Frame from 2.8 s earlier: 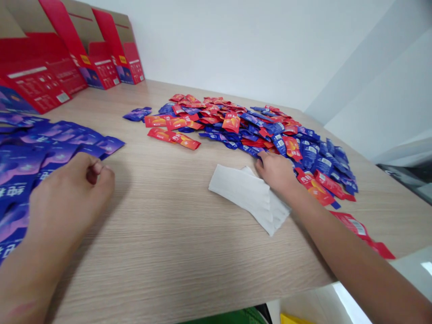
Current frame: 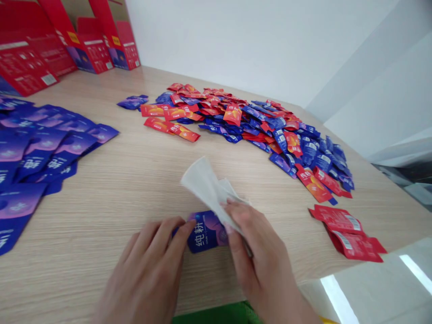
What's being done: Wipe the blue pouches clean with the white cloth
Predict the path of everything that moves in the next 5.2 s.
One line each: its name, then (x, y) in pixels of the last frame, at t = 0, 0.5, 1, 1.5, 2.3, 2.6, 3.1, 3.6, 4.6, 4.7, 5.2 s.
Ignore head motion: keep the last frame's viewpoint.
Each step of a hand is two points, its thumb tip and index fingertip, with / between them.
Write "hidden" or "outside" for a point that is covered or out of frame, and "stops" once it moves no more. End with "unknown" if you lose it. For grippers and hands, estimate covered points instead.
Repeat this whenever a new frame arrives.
white cloth: (219, 198) (249, 200) (210, 214) (257, 201) (205, 212) (252, 200) (256, 198) (257, 199) (245, 199) (248, 199) (250, 200)
blue pouch with purple print: (207, 231) (211, 230) (189, 235) (213, 229) (186, 241) (210, 225) (211, 225) (210, 224) (205, 219) stops
left hand: (168, 257)/(194, 229) (183, 273)/(190, 234) (184, 280)/(196, 246) (187, 275)/(192, 240) (181, 286)/(187, 249) (182, 287)/(191, 243) (182, 289)/(192, 243) (181, 287)/(191, 242) (179, 288)/(188, 242) (179, 289)/(189, 240) (172, 294)/(188, 238)
right hand: (233, 229)/(217, 212) (238, 228)/(230, 205) (212, 251)/(194, 224) (248, 229)/(240, 204) (205, 252)/(185, 226) (243, 225)/(235, 204) (244, 222)/(237, 202) (248, 224)/(242, 202) (236, 226)/(231, 204) (237, 226)/(232, 203) (239, 225)/(233, 200)

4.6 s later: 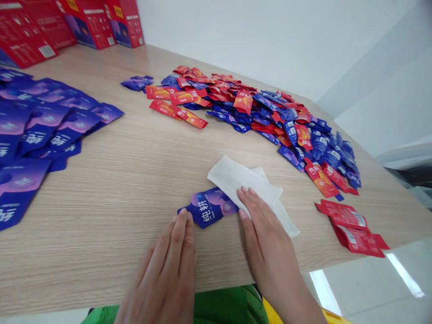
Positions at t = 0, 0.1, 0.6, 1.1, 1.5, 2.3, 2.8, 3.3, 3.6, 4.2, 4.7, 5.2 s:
white cloth: (251, 189) (254, 190) (256, 190) (260, 189) (256, 186) (211, 193) (262, 179) (262, 180) (260, 180) (239, 182) (242, 187) (237, 188)
blue pouch with purple print: (211, 206) (212, 206) (214, 205) (216, 204) (214, 205) (207, 221) (223, 198) (223, 190) (226, 207) (221, 204) (223, 204) (215, 205)
left hand: (184, 270)/(195, 227) (184, 270)/(195, 225) (178, 274)/(195, 223) (188, 269)/(196, 225) (186, 273)/(195, 227) (185, 269)/(196, 226) (218, 222)/(214, 194) (209, 191)/(209, 202) (218, 218)/(210, 192) (196, 257)/(206, 219) (202, 264)/(210, 219) (224, 255)/(223, 215)
right hand: (242, 214)/(237, 193) (244, 214)/(239, 192) (246, 213)/(241, 189) (249, 211)/(243, 188) (247, 209)/(242, 189) (225, 223)/(205, 201) (259, 197)/(251, 183) (277, 192)/(267, 179) (275, 192)/(264, 180) (247, 210)/(237, 187) (234, 212)/(227, 191) (231, 216)/(220, 195)

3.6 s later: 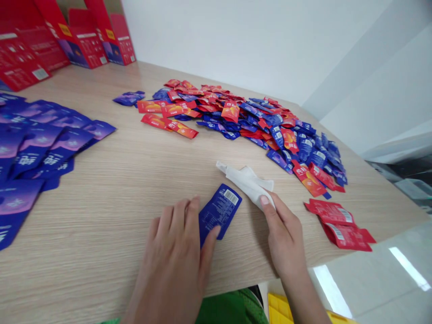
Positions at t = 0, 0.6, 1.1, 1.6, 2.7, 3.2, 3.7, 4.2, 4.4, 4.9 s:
white cloth: (248, 184) (229, 189) (235, 193) (228, 194) (224, 192) (227, 194) (230, 191) (243, 188) (268, 189) (259, 186)
blue pouch with purple print: (218, 213) (213, 210) (215, 210) (208, 211) (203, 210) (203, 210) (214, 213) (220, 205) (226, 200) (224, 202)
left hand: (209, 224)/(202, 200) (190, 265)/(199, 226) (196, 272)/(203, 226) (218, 261)/(216, 221) (215, 256)/(213, 221) (216, 256)/(212, 221) (214, 257)/(212, 221) (211, 258)/(213, 222) (210, 261)/(213, 220) (208, 263)/(212, 221)
right hand: (262, 195)/(253, 184) (237, 214)/(226, 193) (226, 217)/(219, 197) (223, 221)/(212, 201) (224, 219)/(206, 199) (226, 222)/(211, 202) (232, 219)/(216, 200) (239, 212)/(228, 194) (256, 205)/(248, 187) (250, 206)/(241, 186)

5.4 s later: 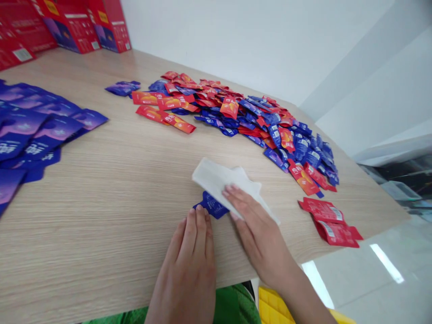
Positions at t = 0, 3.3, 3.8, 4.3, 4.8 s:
white cloth: (233, 187) (257, 190) stops
blue pouch with purple print: hidden (331, 171) (334, 154) (326, 171) (208, 206)
right hand: (238, 212)/(223, 191) (324, 166)/(334, 167) (346, 163)/(350, 163) (354, 172)/(344, 174) (240, 220)/(230, 231)

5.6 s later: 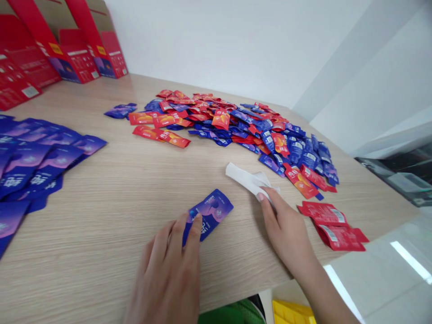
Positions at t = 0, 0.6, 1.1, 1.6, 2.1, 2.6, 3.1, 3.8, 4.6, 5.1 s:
white cloth: (252, 183) (228, 191) (237, 192) (218, 197) (239, 191) (233, 192) (218, 196) (233, 181) (204, 199) (208, 197)
blue pouch with purple print: (209, 214) (204, 216) (204, 211) (200, 220) (206, 213) (204, 213) (192, 215) (213, 208) (197, 214) (186, 218)
left hand: (185, 258)/(199, 221) (196, 260)/(198, 228) (198, 255)/(199, 223) (198, 255)/(201, 223) (204, 258)/(203, 222) stops
right hand: (260, 195)/(253, 189) (233, 211)/(222, 195) (231, 212)/(217, 196) (215, 217)/(201, 200) (220, 209)/(218, 191) (220, 210)/(205, 200) (211, 219)/(194, 209) (237, 195)/(232, 182) (218, 224)/(191, 204) (221, 221)/(194, 198)

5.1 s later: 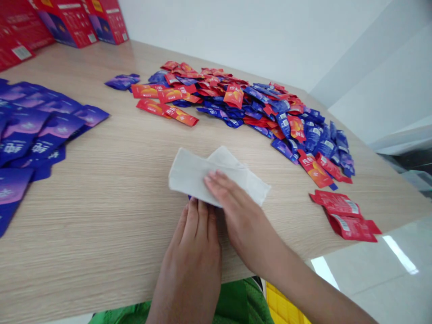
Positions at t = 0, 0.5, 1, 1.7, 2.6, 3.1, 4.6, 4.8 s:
white cloth: (218, 178) (221, 180) (224, 180) (262, 175) (271, 174) (268, 169) (272, 179) (239, 178)
blue pouch with purple print: (194, 198) (194, 199) (195, 196) (221, 189) (225, 181) (226, 189) (219, 189) (215, 190)
left hand: (210, 238)/(211, 204) (210, 239)/(211, 206) (212, 239)/(210, 205) (207, 239)/(205, 203) (211, 193)/(211, 181) (209, 179)/(213, 176) (206, 226)/(202, 195) (204, 226)/(202, 197)
right hand: (231, 203)/(204, 177) (234, 206)/(207, 181) (233, 208)/(205, 186) (256, 196)/(239, 173) (269, 188)/(256, 171) (276, 183)/(268, 168) (267, 201)/(254, 176) (241, 201)/(224, 172)

